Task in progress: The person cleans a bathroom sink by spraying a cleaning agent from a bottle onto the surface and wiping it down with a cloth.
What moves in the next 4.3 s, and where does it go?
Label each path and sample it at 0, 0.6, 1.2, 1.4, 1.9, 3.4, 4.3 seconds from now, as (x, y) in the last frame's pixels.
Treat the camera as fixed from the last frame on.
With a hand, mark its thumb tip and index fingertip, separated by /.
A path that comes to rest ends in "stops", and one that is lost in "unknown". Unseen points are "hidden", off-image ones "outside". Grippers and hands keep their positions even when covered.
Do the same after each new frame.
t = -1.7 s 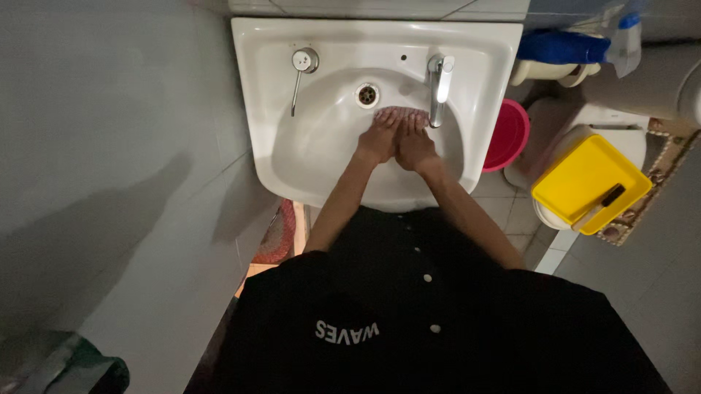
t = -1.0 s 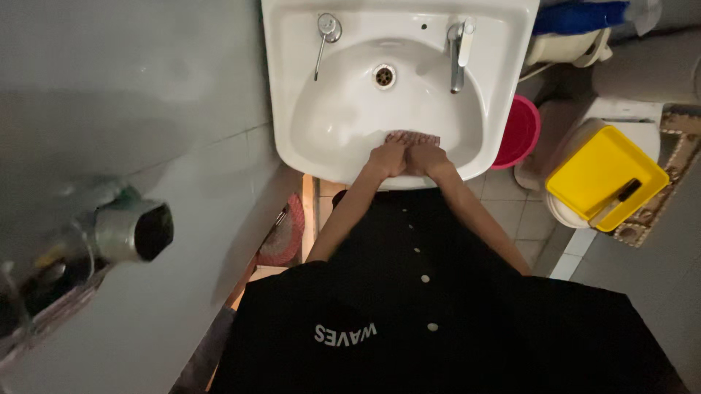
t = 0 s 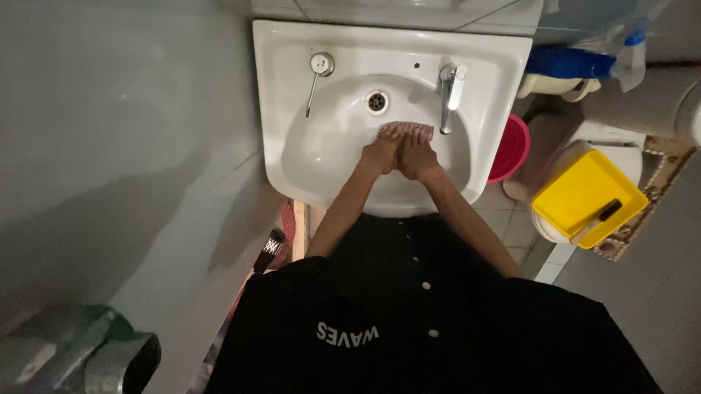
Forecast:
pink checked cloth: (406, 131) (398, 162) (386, 178) (389, 165) (392, 138) (378, 164) (378, 162)
left hand: (401, 163)/(403, 130) (391, 186)/(396, 161) (383, 194)/(381, 177) (382, 190)/(385, 164) (384, 164)/(390, 136) (367, 184)/(373, 164) (370, 185)/(373, 160)
right hand: (396, 156)/(408, 131) (395, 191)/(400, 178) (385, 194)/(389, 187) (382, 188)/(391, 167) (388, 165)/(397, 140) (370, 191)/(382, 164) (372, 188)/(382, 160)

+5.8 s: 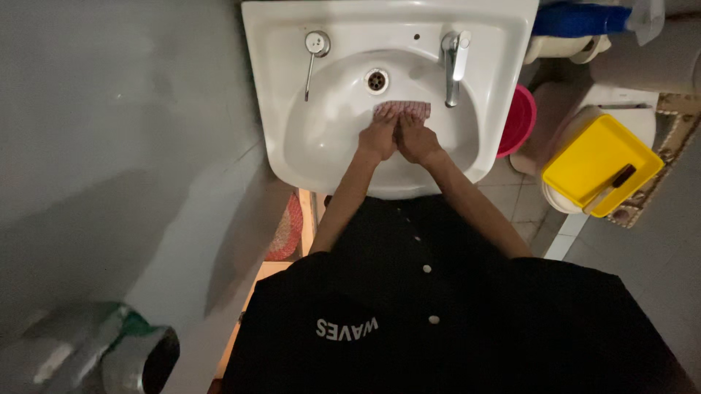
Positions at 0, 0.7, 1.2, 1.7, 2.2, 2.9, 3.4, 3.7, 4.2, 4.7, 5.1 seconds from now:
pink checked cloth: (402, 111) (380, 171) (375, 152) (370, 128) (371, 158) (370, 159) (364, 124) (363, 128) (362, 166) (357, 144) (353, 118)
left hand: (396, 139)/(396, 112) (383, 183)/(368, 184) (369, 173)/(365, 167) (369, 159)/(365, 129) (366, 171)/(361, 163) (366, 175)/(361, 168) (370, 159)/(361, 128) (368, 161)/(358, 132) (357, 176)/(353, 172) (355, 167)/(352, 146) (353, 145)/(348, 123)
right hand: (396, 137)/(404, 114) (379, 176)/(388, 179) (373, 172)/(372, 157) (368, 158)/(372, 130) (362, 181)/(359, 161) (363, 178)/(365, 159) (365, 157)/(369, 128) (362, 156)/(366, 130) (359, 172)/(356, 160) (357, 170)/(360, 145) (356, 148)/(357, 123)

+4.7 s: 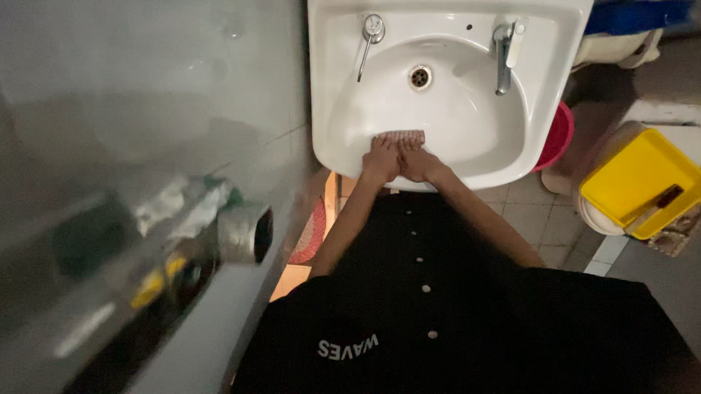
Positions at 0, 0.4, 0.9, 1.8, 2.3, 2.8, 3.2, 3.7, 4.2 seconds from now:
pink checked cloth: (399, 139) (396, 114) (397, 136) (388, 136) (378, 101) (393, 148) (398, 153) (385, 112) (380, 96)
left hand: (394, 161)/(393, 141) (394, 140)/(391, 118) (393, 160)/(391, 143) (391, 157)/(385, 140) (382, 134)/(372, 108) (392, 167)/(386, 159) (394, 171)/(391, 170) (385, 146)/(380, 119) (381, 128)/(374, 103)
right hand: (396, 165)/(401, 141) (397, 143)/(400, 120) (397, 161)/(399, 141) (392, 167)/(391, 140) (384, 136)/(381, 107) (393, 169)/(393, 155) (397, 171)/(401, 165) (389, 143)/(389, 117) (383, 123)/(384, 99)

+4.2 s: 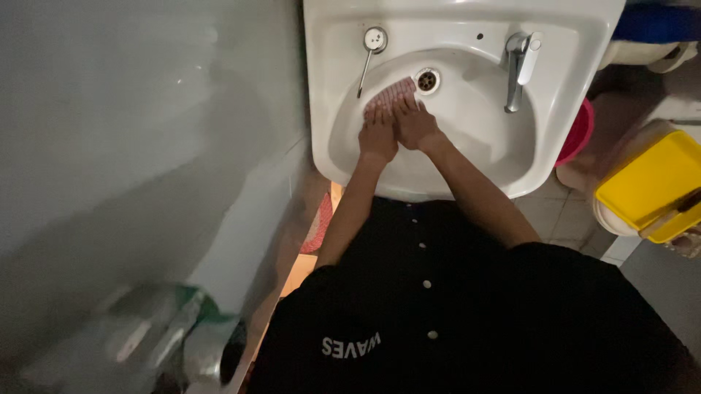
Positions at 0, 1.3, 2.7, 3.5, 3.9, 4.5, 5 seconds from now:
pink checked cloth: (390, 98) (365, 137) (369, 95) (366, 93) (391, 73) (374, 84) (368, 83)
left hand: (392, 133)/(384, 107) (372, 171)/(362, 145) (378, 137)/(362, 109) (364, 138)/(352, 110) (386, 109)/(386, 79) (370, 131)/(358, 99) (376, 125)/(365, 96)
right hand: (394, 128)/(395, 101) (370, 172)/(360, 141) (369, 130)/(365, 98) (364, 137)/(360, 99) (399, 113)/(404, 71) (372, 134)/(371, 89) (379, 124)/(373, 81)

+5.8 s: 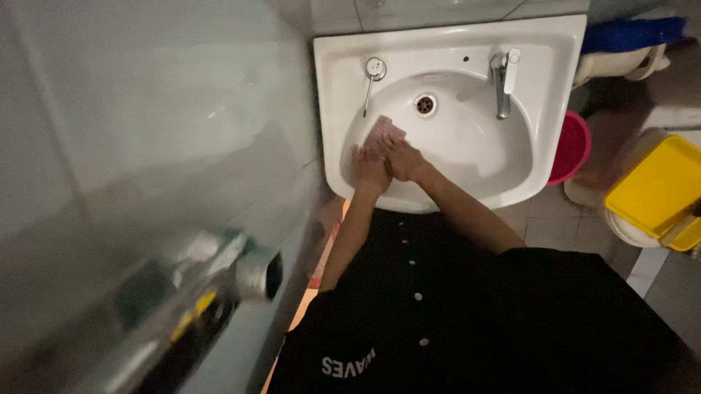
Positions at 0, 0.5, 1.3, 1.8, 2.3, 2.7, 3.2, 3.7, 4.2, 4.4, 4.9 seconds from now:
pink checked cloth: (382, 137) (400, 187) (398, 135) (396, 145) (400, 190) (400, 186) (395, 140) (396, 146) (409, 189) (411, 189) (404, 154)
left hand: (388, 164)/(375, 146) (397, 200)/(393, 194) (402, 173)/(393, 144) (400, 179)/(391, 165) (399, 208)/(393, 205) (403, 212)/(398, 200) (400, 176)/(389, 152) (403, 182)/(390, 166) (407, 206)/(398, 203) (406, 206)/(400, 207) (400, 187)/(396, 182)
right hand: (384, 162)/(380, 140) (399, 197)/(397, 194) (399, 166)/(395, 143) (397, 174)/(393, 152) (399, 202)/(404, 200) (400, 204)/(403, 198) (395, 166)/(393, 146) (398, 170)/(396, 151) (411, 209)/(405, 191) (414, 210)/(412, 199) (399, 189)/(398, 163)

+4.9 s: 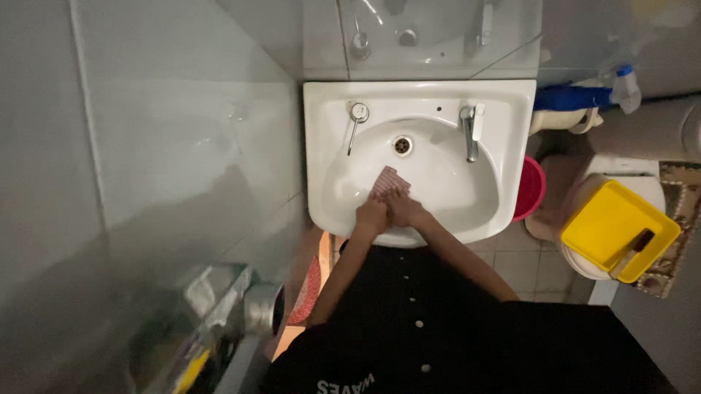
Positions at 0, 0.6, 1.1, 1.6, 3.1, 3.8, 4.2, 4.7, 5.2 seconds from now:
pink checked cloth: (389, 184) (390, 178) (397, 219) (395, 210) (401, 226) (405, 192) (405, 176) (393, 203) (361, 205)
left hand: (386, 215)/(381, 211) (383, 203)/(382, 183) (392, 234)/(383, 230) (393, 232)/(388, 232) (395, 236)/(387, 241) (397, 220)/(398, 200) (399, 203)/(398, 186) (388, 221)/(381, 223) (360, 227)/(353, 227)
right hand: (384, 217)/(383, 192) (388, 215)/(383, 186) (397, 235)/(406, 233) (390, 233)/(387, 219) (401, 247)/(403, 238) (403, 220)/(403, 198) (402, 204)/(404, 183) (388, 231)/(393, 222) (356, 225)/(355, 206)

